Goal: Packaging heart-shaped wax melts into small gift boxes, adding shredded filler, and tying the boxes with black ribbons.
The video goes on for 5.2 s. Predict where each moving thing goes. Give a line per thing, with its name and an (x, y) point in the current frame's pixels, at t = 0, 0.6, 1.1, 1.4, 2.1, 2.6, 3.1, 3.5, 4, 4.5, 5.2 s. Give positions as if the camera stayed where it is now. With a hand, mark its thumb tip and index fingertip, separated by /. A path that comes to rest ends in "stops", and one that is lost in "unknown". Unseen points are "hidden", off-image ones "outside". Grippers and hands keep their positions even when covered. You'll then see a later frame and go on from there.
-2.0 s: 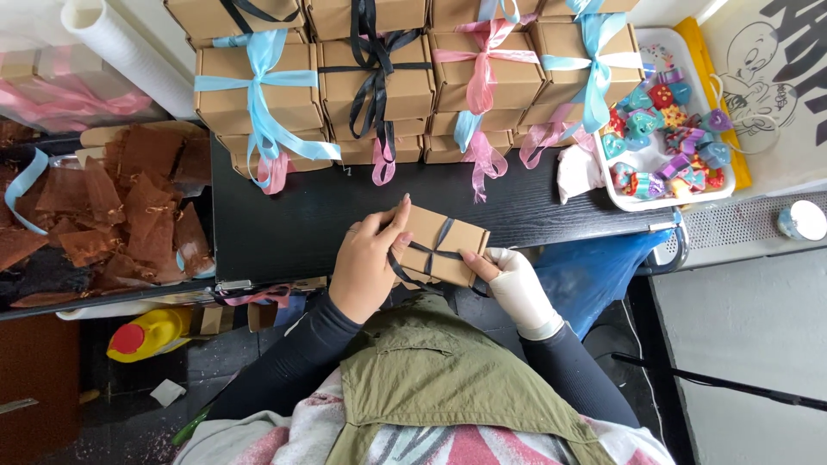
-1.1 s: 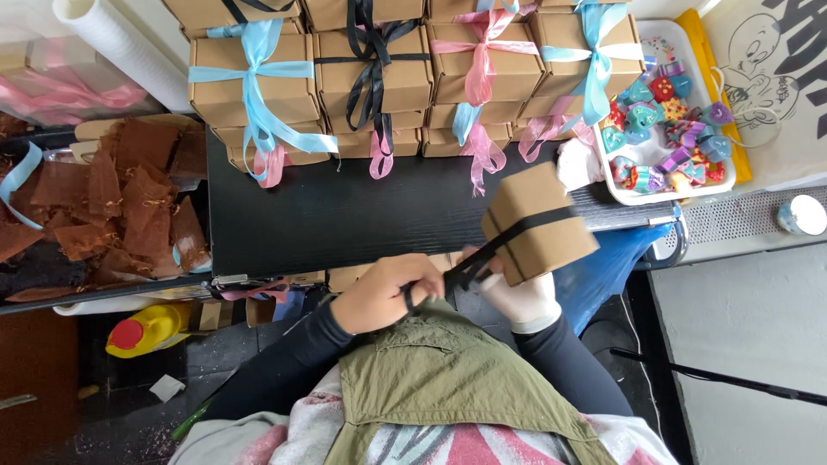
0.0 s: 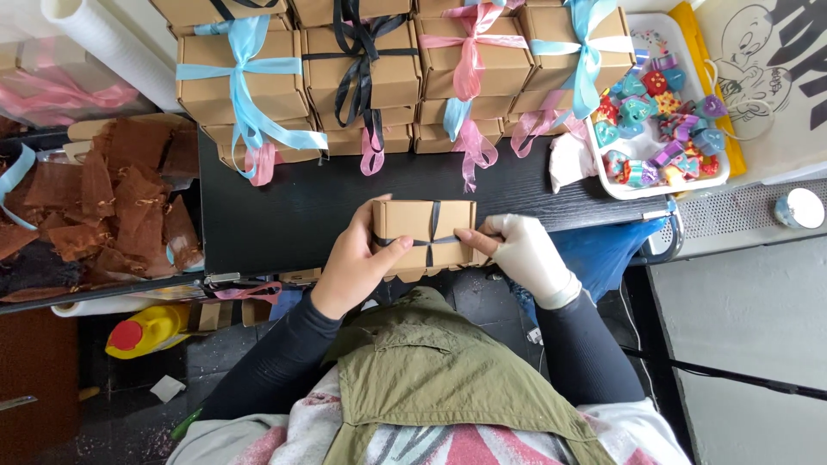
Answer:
black ribbon: (430, 242) (429, 227) (440, 221) (440, 221) (441, 220) (414, 227) (424, 226) (424, 224) (424, 223) (435, 218) (430, 211)
left hand: (407, 241)/(389, 198) (406, 224)/(371, 181) (462, 279)/(458, 238) (463, 279)/(457, 234) (437, 266)/(431, 229) (252, 185)/(239, 165) (408, 226)/(397, 219) (409, 225)/(416, 208) (429, 228)/(417, 204) (433, 220)/(422, 216) (428, 212)/(416, 214)
right hand: (461, 233)/(475, 240) (458, 198)/(448, 216) (463, 202)/(456, 220) (461, 203)/(456, 222) (458, 198)/(452, 223) (461, 199)/(454, 224) (462, 199)/(454, 225) (462, 201)/(449, 221) (460, 226)/(468, 244) (504, 184)/(534, 188) (439, 244)/(437, 227)

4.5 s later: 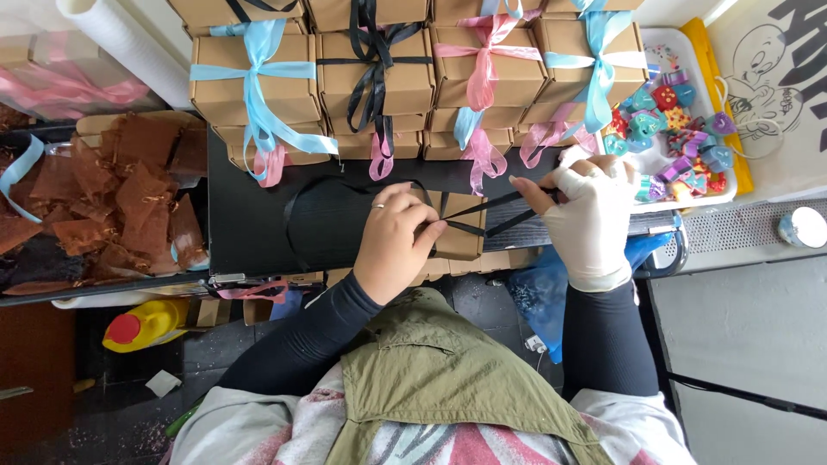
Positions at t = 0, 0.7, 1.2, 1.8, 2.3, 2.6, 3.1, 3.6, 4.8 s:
black ribbon: (445, 221) (440, 214) (436, 210) (444, 213) (444, 214) (445, 214) (443, 214) (445, 215) (423, 228)
left hand: (443, 223)/(432, 219) (439, 215)/(426, 216) (436, 209)/(424, 211) (439, 213)/(426, 215) (439, 214)/(427, 217) (439, 214)/(428, 216) (439, 214)/(427, 217) (439, 213)/(427, 216) (399, 235)/(383, 239)
right hand: (514, 190)/(544, 194) (447, 247)/(447, 230) (432, 245)/(435, 232) (487, 264)/(494, 275) (458, 256)/(444, 233) (479, 262)/(486, 253) (470, 262)/(463, 245) (600, 296)/(591, 285) (445, 267)/(458, 232)

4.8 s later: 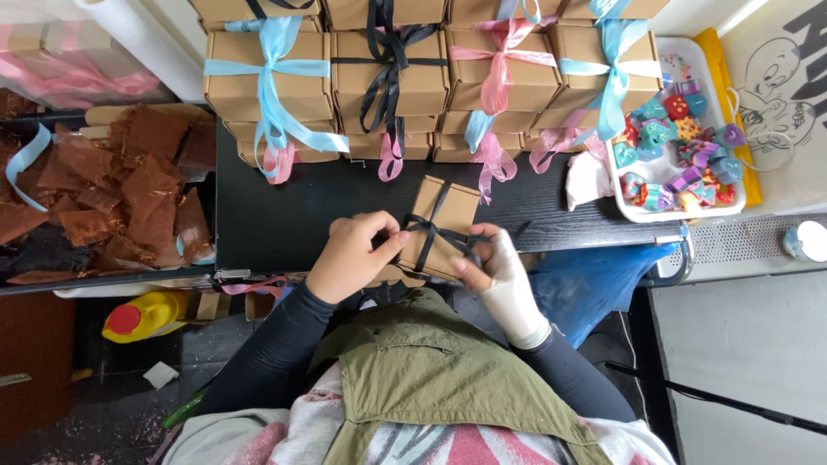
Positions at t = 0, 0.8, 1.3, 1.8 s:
black ribbon: (432, 229) (431, 233) (440, 231) (449, 229)
left hand: (407, 234)/(391, 238) (388, 265)/(376, 270) (424, 256)/(442, 234) (438, 238)/(464, 231)
right hand: (452, 268)/(466, 233) (475, 256)/(434, 225) (471, 258)/(452, 238) (479, 253)/(453, 235)

